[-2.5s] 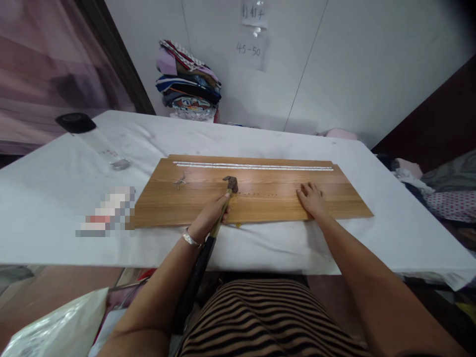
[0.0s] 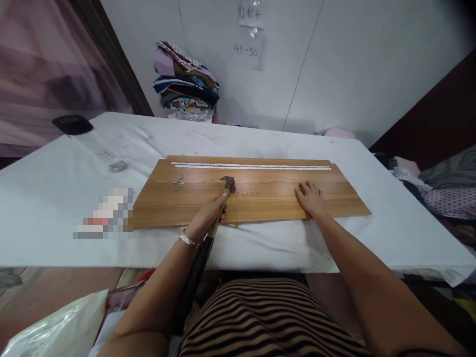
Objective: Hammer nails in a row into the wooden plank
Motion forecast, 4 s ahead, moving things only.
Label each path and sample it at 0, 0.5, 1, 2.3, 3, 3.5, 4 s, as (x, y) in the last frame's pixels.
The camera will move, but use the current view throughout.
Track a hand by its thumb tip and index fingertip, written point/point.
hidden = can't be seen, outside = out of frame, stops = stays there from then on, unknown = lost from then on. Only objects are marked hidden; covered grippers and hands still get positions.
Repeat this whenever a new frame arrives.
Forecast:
claw hammer with yellow and black handle: (210, 238) (209, 237) (210, 234) (244, 214) (279, 213) (275, 196) (275, 205)
left hand: (229, 191)/(229, 199) (230, 190)/(230, 198) (228, 189)/(230, 196) (235, 181)/(239, 185) (215, 179)/(217, 185) (218, 185)/(215, 185) (213, 185)/(213, 185)
right hand: (297, 189)/(298, 185) (297, 189)/(297, 185) (295, 188)/(295, 186) (293, 187)/(289, 191) (260, 197)/(262, 191) (260, 192)/(255, 184) (259, 200)/(253, 194)

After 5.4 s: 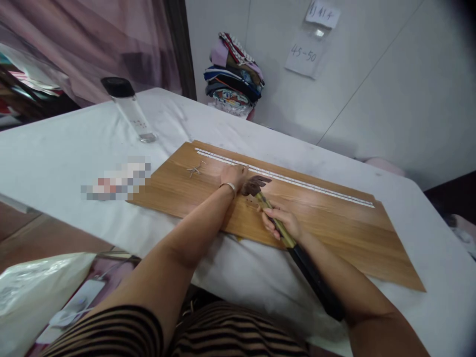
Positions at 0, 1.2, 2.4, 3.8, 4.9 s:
claw hammer with yellow and black handle: (291, 246) (272, 254) stops
right hand: (264, 210)/(261, 213) (253, 216)/(256, 220) stops

